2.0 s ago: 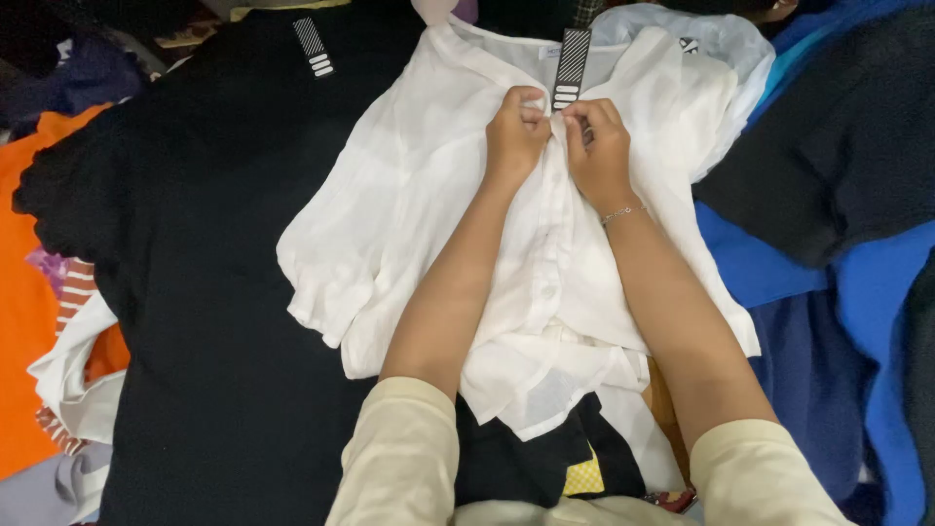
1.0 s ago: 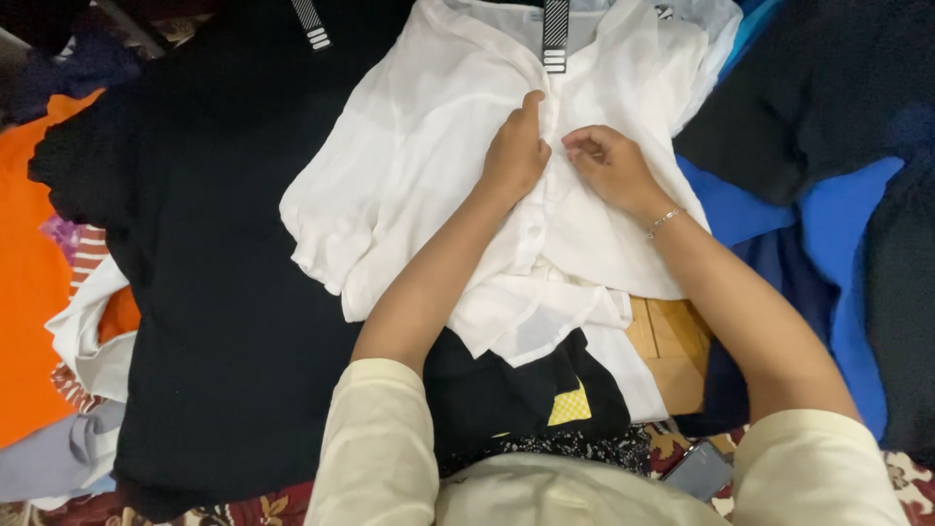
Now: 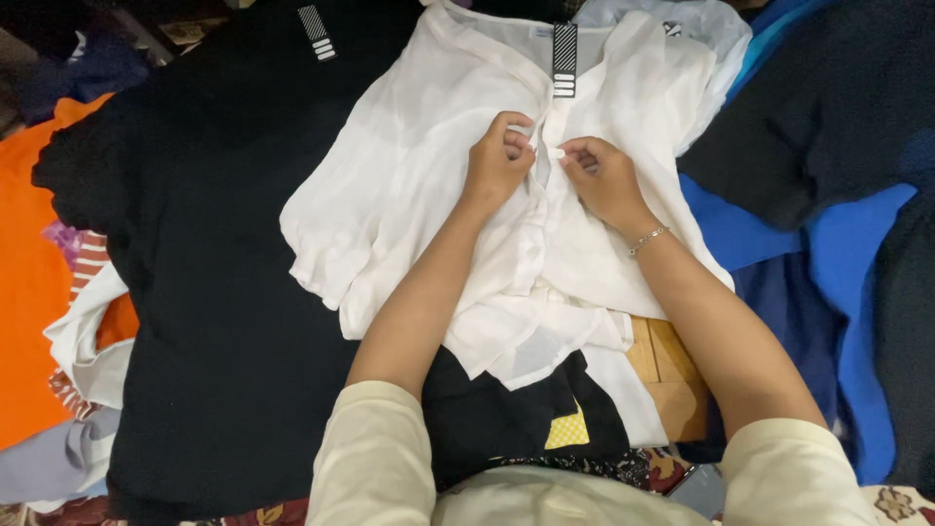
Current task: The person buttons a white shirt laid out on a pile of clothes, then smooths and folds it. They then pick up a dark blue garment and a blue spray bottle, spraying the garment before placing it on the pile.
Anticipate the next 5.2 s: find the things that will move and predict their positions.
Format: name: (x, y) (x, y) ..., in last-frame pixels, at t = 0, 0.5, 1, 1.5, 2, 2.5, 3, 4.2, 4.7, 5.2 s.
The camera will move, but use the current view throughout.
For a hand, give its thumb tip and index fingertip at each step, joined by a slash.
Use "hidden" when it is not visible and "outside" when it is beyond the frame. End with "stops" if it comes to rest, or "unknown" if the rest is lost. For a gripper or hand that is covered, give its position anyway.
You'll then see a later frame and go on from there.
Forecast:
white button-up shirt: (538, 202) (536, 201) (534, 193) (535, 191) (532, 189) (539, 183) (539, 187) (532, 194) (536, 187) (535, 160)
left hand: (527, 153)/(527, 126) (568, 204)/(545, 183) (374, 127)/(371, 110) (353, 144)/(364, 152) (335, 120)/(341, 117) (335, 113)/(336, 103) (383, 143)/(345, 99) (331, 172)/(321, 210) (335, 124)/(330, 140) (301, 95)/(321, 81)
right hand: (565, 161)/(563, 150) (575, 172)/(569, 164) (687, 125)/(668, 116) (669, 131)/(688, 126) (695, 117)/(693, 126) (809, 69)/(809, 76) (743, 114)/(763, 129) (692, 192)/(737, 206) (745, 114)/(753, 158) (734, 91)/(770, 46)

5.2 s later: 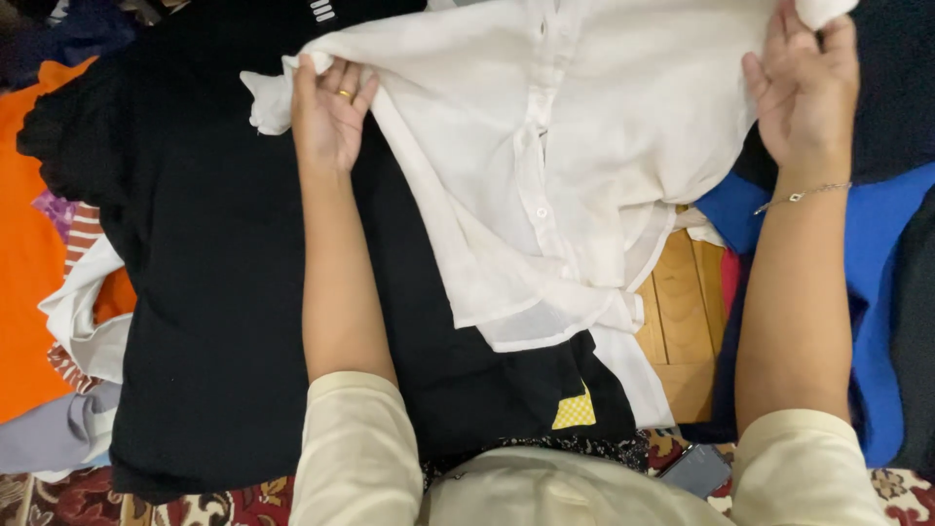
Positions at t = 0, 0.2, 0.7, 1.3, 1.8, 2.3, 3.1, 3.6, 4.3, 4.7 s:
white button-up shirt: (552, 134) (550, 142) (553, 145) (552, 150) (551, 151) (550, 149) (550, 155) (550, 157) (553, 154) (554, 141)
left hand: (304, 59)/(325, 44) (360, 74)/(375, 71) (543, 106)/(547, 104) (537, 98)/(531, 101) (547, 103)/(544, 102) (523, 79)/(523, 78) (554, 137)/(529, 139) (534, 133)/(535, 126) (534, 142)/(539, 130) (556, 204)/(565, 196)
right hand: (769, 62)/(814, 11) (712, 69)/(760, 15) (599, 96)/(588, 85) (555, 105)/(550, 89) (549, 107)/(555, 97) (579, 91)/(581, 89) (562, 126)/(549, 117) (539, 139)/(541, 130) (563, 132)/(561, 121) (583, 173)/(575, 167)

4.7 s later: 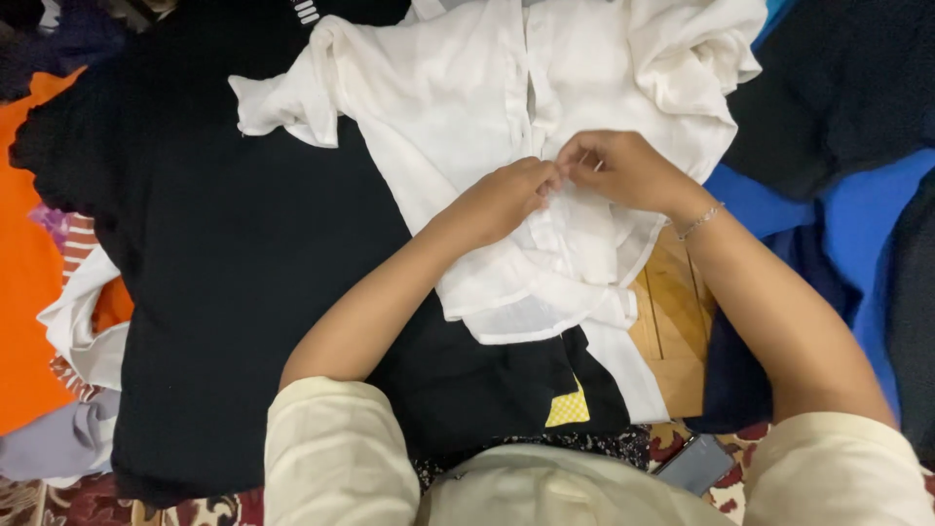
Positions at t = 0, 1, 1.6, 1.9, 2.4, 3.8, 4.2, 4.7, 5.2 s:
white button-up shirt: (538, 139) (536, 142) (537, 142) (539, 142) (540, 144) (521, 136) (522, 153) (522, 192) (522, 200)
left hand: (541, 203)/(550, 195) (533, 208)/(522, 218) (398, 145)/(375, 197) (438, 176)/(441, 163) (435, 192)/(445, 172) (383, 187)/(403, 172) (351, 161)/(358, 150) (340, 323)/(366, 296) (543, 246)/(517, 249)
right hand: (567, 171)/(560, 165) (562, 189)/(557, 183) (673, 135)/(689, 139) (669, 144)/(734, 108) (722, 103)/(722, 106) (650, 178)/(660, 125) (753, 152)/(743, 143) (734, 278)/(714, 274) (559, 237)/(556, 227)

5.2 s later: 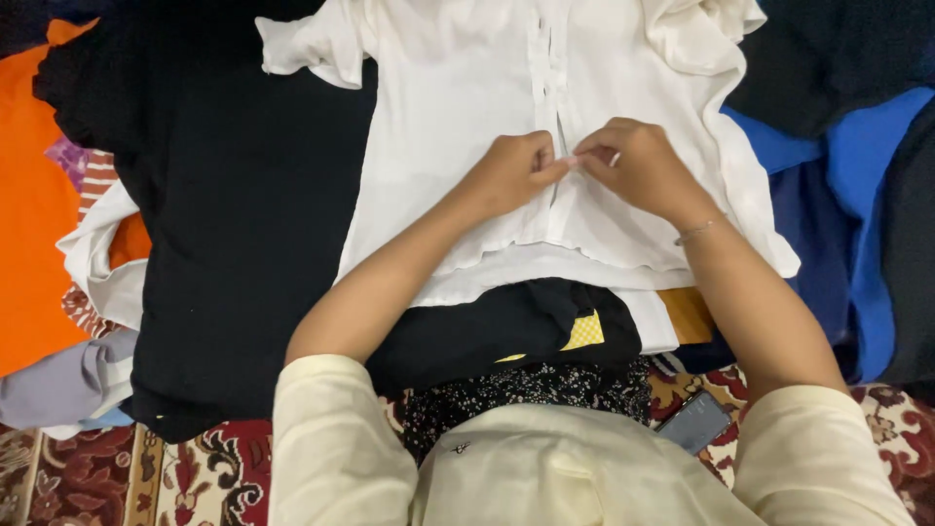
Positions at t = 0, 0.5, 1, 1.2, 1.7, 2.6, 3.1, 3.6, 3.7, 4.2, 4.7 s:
left hand: (569, 168)/(543, 174) (554, 172)/(539, 161) (535, 164)/(536, 156) (538, 166)/(543, 156) (542, 163)/(534, 161) (540, 163)/(549, 154) (550, 175)/(551, 156) (539, 172)/(546, 152) (539, 173)/(545, 153) (562, 90)/(555, 90) (548, 103)/(536, 96)
right hand: (583, 165)/(580, 155) (576, 182)/(573, 172) (556, 170)/(551, 159) (553, 170)/(549, 159) (549, 177)/(548, 168) (560, 167)/(556, 157) (559, 168)/(557, 159) (560, 171)/(561, 156) (560, 172)/(564, 153) (575, 97)/(578, 85) (567, 113)/(565, 102)

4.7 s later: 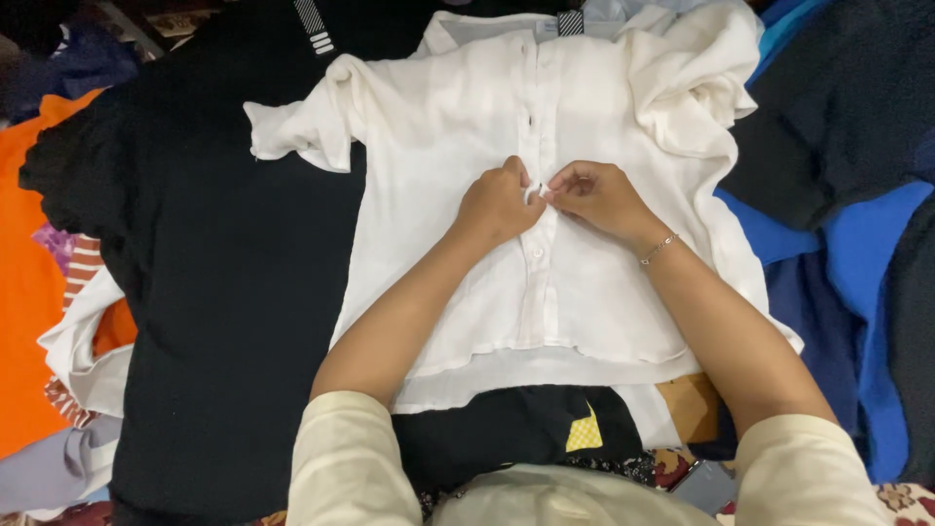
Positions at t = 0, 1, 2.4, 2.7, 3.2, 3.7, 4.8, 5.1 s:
left hand: (534, 197)/(522, 189) (530, 182)/(522, 169) (528, 184)/(534, 172) (538, 198)/(540, 178) (538, 198)/(539, 175) (537, 199)/(531, 175) (522, 126)/(519, 122) (519, 123)/(513, 105)
right hand: (554, 202)/(552, 190) (546, 173)/(544, 175) (546, 180)/(540, 177) (534, 187)/(547, 174) (553, 183)/(571, 172) (550, 184)/(572, 180) (537, 130)/(540, 124) (527, 144)/(532, 129)

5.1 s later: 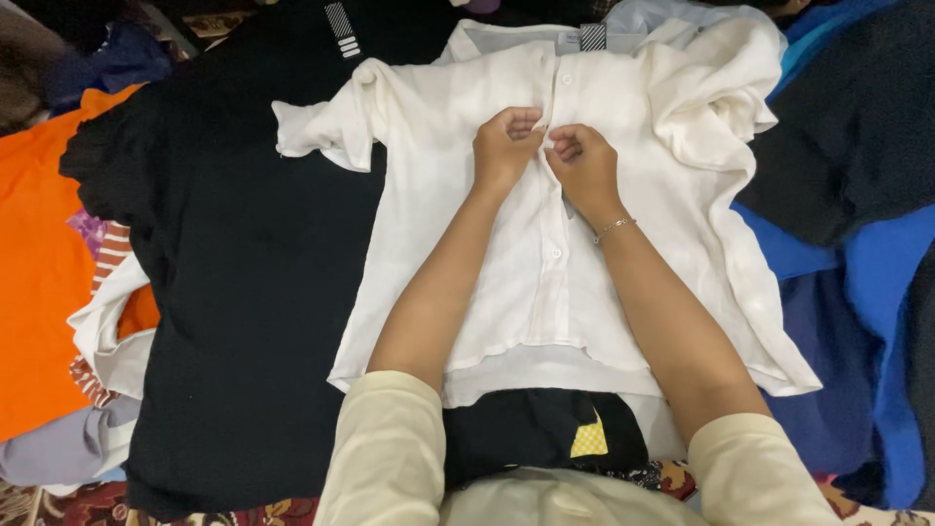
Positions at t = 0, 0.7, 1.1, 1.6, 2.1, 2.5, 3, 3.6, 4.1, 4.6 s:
white button-up shirt: (552, 207) (550, 209) (550, 208) (553, 210) (549, 208) (551, 209) (550, 208) (555, 212) (544, 166) (539, 211)
left hand: (541, 131)/(536, 113) (549, 141)/(550, 125) (541, 134)/(547, 122) (560, 144)/(550, 127) (544, 144)/(542, 123) (439, 115)/(443, 111) (394, 117)/(379, 146) (374, 106)/(379, 106) (286, 31)/(294, 28) (334, 182)/(351, 160)
right hand: (548, 152)/(554, 138) (553, 143)/(560, 138) (554, 142)/(560, 135) (558, 139)/(560, 133) (562, 141)/(568, 131) (632, 126)/(648, 107) (677, 142)/(689, 130) (789, 119)/(820, 136) (913, 12)/(915, 13) (869, 126)/(867, 143)

